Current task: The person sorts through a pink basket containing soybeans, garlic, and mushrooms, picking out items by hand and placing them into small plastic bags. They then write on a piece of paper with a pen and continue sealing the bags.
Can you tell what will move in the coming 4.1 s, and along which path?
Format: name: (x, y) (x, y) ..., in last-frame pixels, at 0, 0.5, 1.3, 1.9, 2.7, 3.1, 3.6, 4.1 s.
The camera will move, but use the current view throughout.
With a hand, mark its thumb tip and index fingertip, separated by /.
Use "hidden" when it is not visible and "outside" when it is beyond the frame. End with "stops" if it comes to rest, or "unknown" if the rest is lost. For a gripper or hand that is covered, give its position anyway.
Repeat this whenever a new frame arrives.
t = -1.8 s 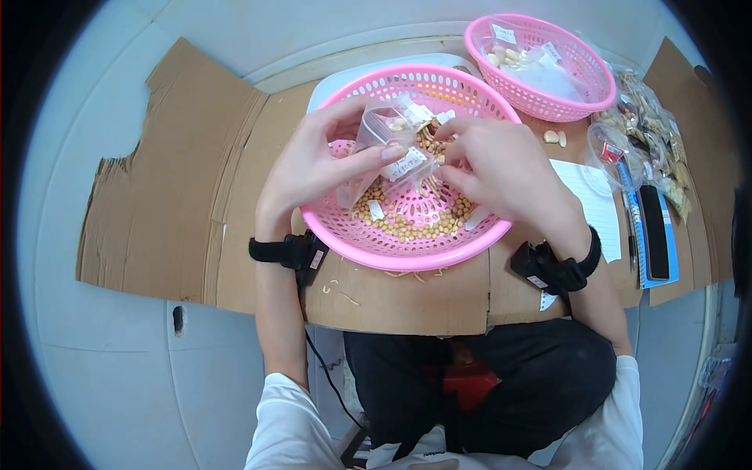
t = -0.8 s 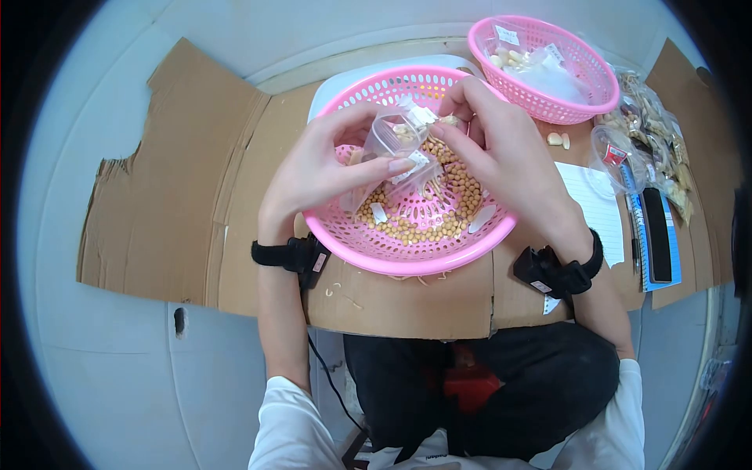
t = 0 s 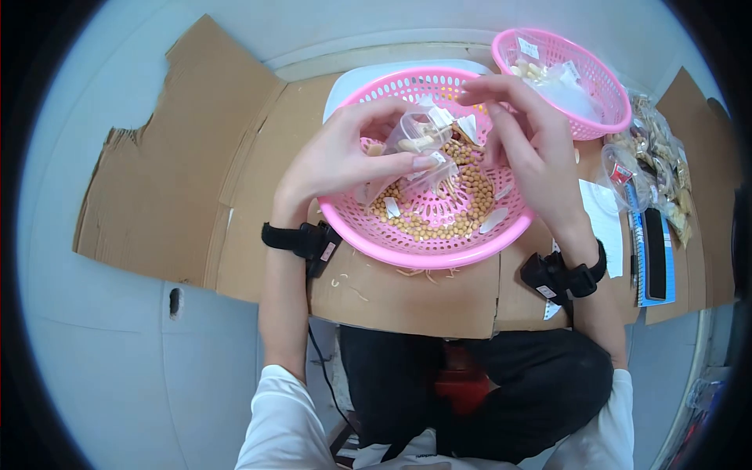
small clear zip bag: (407, 141) (404, 140) (412, 135) (411, 139) (414, 141) (415, 141) (411, 150) (415, 157)
brown-capped mushroom with white stem: hidden hidden (461, 147) (468, 137) (477, 148) (476, 129) (445, 132) (423, 156)
left hand: (422, 166)/(425, 119) (425, 158)/(421, 115) (416, 163)/(422, 116) (414, 165)/(422, 121) (416, 165)/(422, 120) (419, 170)/(425, 123) (421, 176)/(425, 125) (423, 191)/(428, 138)
right hand: (482, 115)/(470, 109) (495, 160)/(473, 137) (466, 120)/(471, 125) (478, 105)/(477, 114) (479, 97)/(489, 137) (497, 82)/(487, 109) (469, 111)/(464, 105) (449, 157)/(446, 142)

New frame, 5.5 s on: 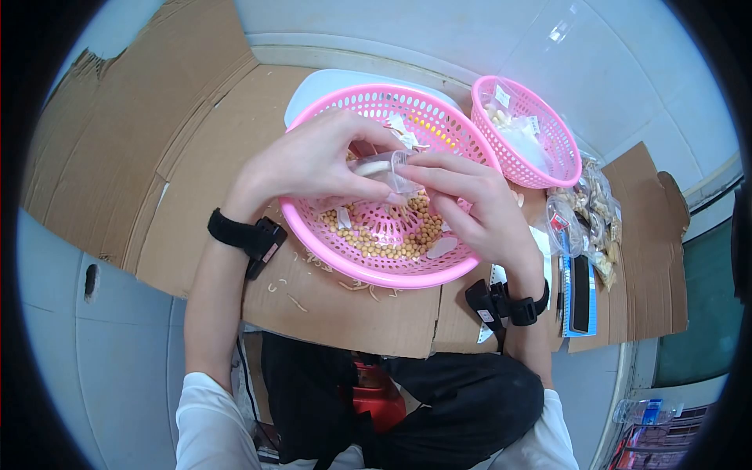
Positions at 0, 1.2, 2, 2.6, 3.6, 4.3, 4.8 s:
small clear zip bag: (384, 172) (389, 154) stops
pale garlic sliver: hidden hidden (416, 210) (430, 152) hidden hidden hidden
left hand: (381, 200)/(398, 158) (392, 183)/(399, 141) (394, 188)/(401, 142) (390, 190)/(397, 143) (393, 185)/(399, 142) stops
right hand: (435, 194)/(402, 169) (426, 213)/(428, 193) (436, 214)/(433, 205) (437, 157)/(448, 157) (442, 189)/(429, 169) (441, 199)/(422, 180) (437, 206)/(422, 185)

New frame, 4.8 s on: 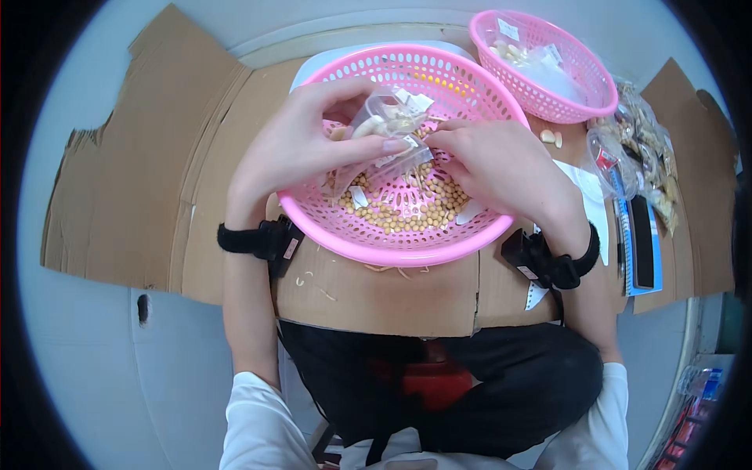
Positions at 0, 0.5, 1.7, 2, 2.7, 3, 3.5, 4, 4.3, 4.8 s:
small clear zip bag: (375, 125) (378, 121) (374, 127) (370, 112) (368, 113) (367, 113) (366, 111) (365, 110) (365, 113) (375, 133)
brown-capped mushroom with white stem: (365, 128) (365, 126) (369, 129) (364, 111) (369, 117) (367, 115) (365, 114) (367, 114) (366, 116) (376, 140)
left hand: (391, 150)/(394, 106) (395, 145)/(393, 103) (392, 149)/(397, 105) (388, 124)/(388, 96) (388, 128)/(375, 105) (391, 131)/(379, 101) (392, 128)/(376, 107) (390, 130)/(371, 110) (387, 135)/(370, 106) (392, 162)/(384, 109)
right hand: (458, 163)/(437, 143) (454, 154)/(453, 147) (456, 123)/(451, 104) (437, 143)/(444, 137) (449, 198)/(456, 181) (441, 196)/(441, 187) (436, 195)/(438, 187) (429, 144)/(428, 142) (434, 120)/(435, 111) (414, 122)/(412, 115)

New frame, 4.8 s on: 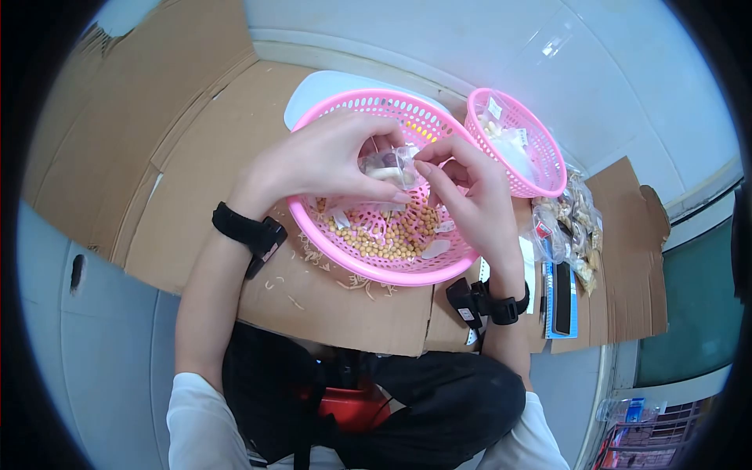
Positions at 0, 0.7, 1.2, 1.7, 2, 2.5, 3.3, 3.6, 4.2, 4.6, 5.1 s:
small clear zip bag: (388, 168) (383, 146) (385, 147) (384, 149) stops
brown-capped mushroom with white stem: (387, 174) (383, 149) (385, 151) (385, 153) stops
left hand: (398, 197)/(399, 151) (402, 165)/(371, 137) (401, 173)/(378, 140) (400, 169)/(382, 139) (400, 168)/(384, 138) (397, 169)/(383, 140) stops
right hand: (423, 170)/(422, 163) (418, 198)/(422, 199) (418, 218)/(406, 210) (415, 222)/(406, 212) (412, 225)/(407, 215) (412, 227)/(408, 218) (416, 219)/(410, 207) (414, 230)/(410, 220) (421, 191)/(420, 180) (432, 165)/(431, 151) (433, 177)/(428, 163)

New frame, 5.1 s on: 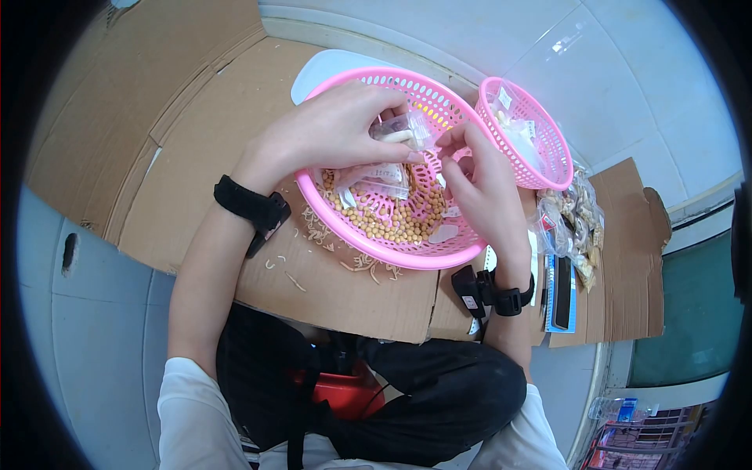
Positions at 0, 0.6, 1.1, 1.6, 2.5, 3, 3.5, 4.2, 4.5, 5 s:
small clear zip bag: (399, 133) (398, 136) (401, 132) (406, 135) (402, 142) (558, 141) (479, 290) (455, 265) stops
brown-capped mushroom with white stem: (398, 136) (397, 141) (397, 142) (398, 146) (490, 141) (560, 144) (485, 293) (461, 265) stops
white lined paper sheet: (533, 261) (533, 261) (533, 261) (533, 261) (533, 261) (533, 261) (533, 261) (533, 261) (510, 274) (513, 275)
left hand: (406, 153)/(396, 122) (408, 160)/(400, 121) (413, 160)/(392, 120) (413, 168)/(389, 126) (399, 178)/(408, 131) (418, 107)/(417, 91) (428, 38)/(436, 69) (484, 383)/(499, 361) (488, 352)/(508, 339) (480, 348)/(513, 323)
right hand: (446, 159)/(441, 145) (418, 211)/(415, 201) (420, 204)/(420, 197) (429, 164)/(436, 166) (420, 164)/(427, 164) (588, 145)/(567, 141) (519, 279)/(510, 283) (551, 277)/(544, 268) (530, 318)/(524, 336) (534, 301)/(521, 316)

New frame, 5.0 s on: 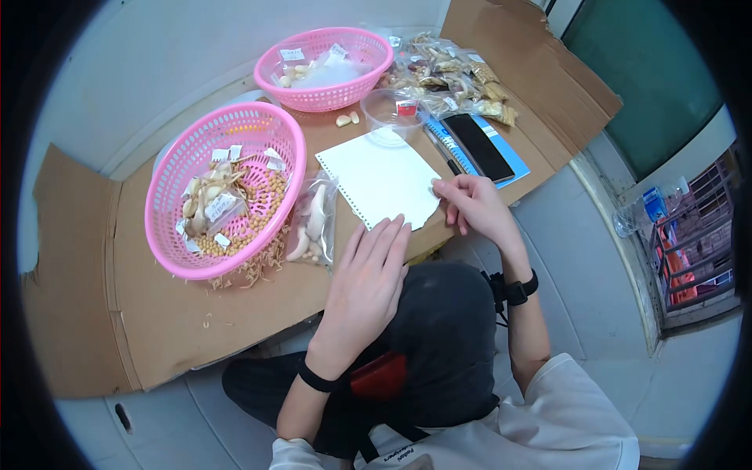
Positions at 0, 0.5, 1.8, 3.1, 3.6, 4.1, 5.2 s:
left hand: (399, 267)/(406, 224) (428, 243)/(404, 170) (437, 241)/(413, 168) (420, 240)/(404, 184) (422, 238)/(401, 183) (421, 239)/(399, 186) (403, 251)/(410, 214)
right hand: (434, 182)/(442, 203) (426, 200)/(433, 210) (422, 194)/(430, 204) (417, 197)/(427, 200) (417, 196)/(424, 194) (422, 200)/(425, 198) (430, 198)/(431, 198)

